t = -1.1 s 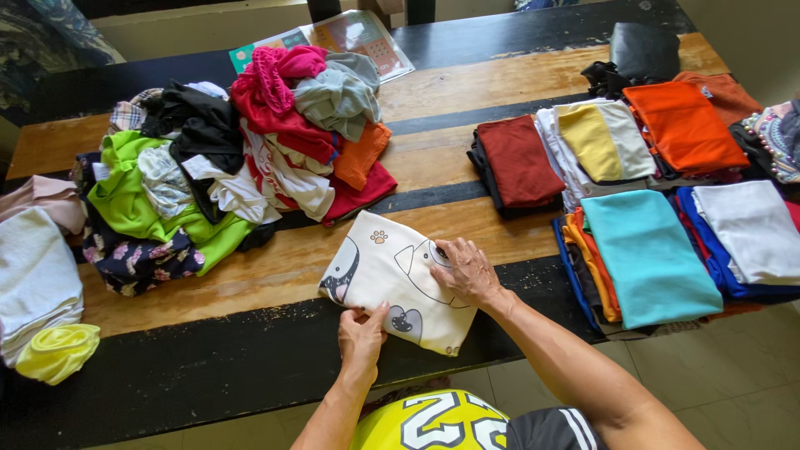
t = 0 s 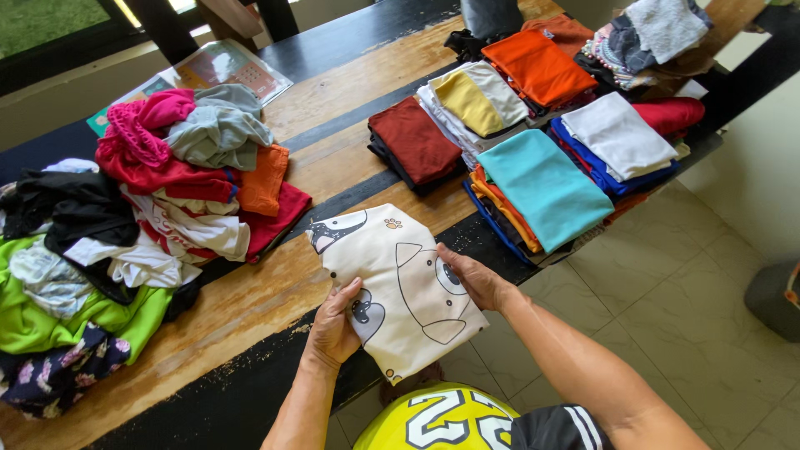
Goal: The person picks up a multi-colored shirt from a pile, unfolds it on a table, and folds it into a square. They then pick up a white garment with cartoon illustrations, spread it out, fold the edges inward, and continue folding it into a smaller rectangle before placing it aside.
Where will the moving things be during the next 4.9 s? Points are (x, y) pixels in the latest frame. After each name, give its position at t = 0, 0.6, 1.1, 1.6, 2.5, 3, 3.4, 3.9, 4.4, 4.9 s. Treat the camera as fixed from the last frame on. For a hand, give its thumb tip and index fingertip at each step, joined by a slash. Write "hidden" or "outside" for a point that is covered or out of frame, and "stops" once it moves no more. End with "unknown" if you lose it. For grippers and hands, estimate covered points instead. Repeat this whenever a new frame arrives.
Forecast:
folded white cartoon-print garment: (398, 290) (462, 269) (617, 232) (646, 182) (588, 79) (557, 54) (550, 67) (551, 65) (559, 63) (559, 63)
left hand: (358, 282)/(357, 278) (420, 258)/(427, 244) (578, 216)/(578, 206) (611, 163)/(609, 157) (567, 99)/(546, 87) (538, 79)/(513, 70) (547, 97)/(505, 83) (555, 105)/(519, 82) (559, 107)/(542, 86) (561, 119)/(542, 102)
right hand: (443, 249)/(425, 265) (502, 241)/(487, 234) (664, 206)/(642, 194) (687, 158)/(665, 149) (621, 52)/(602, 46) (588, 22)/(568, 18) (571, 56)/(562, 37) (547, 84)/(543, 55) (561, 84)/(559, 51) (571, 113)/(559, 78)

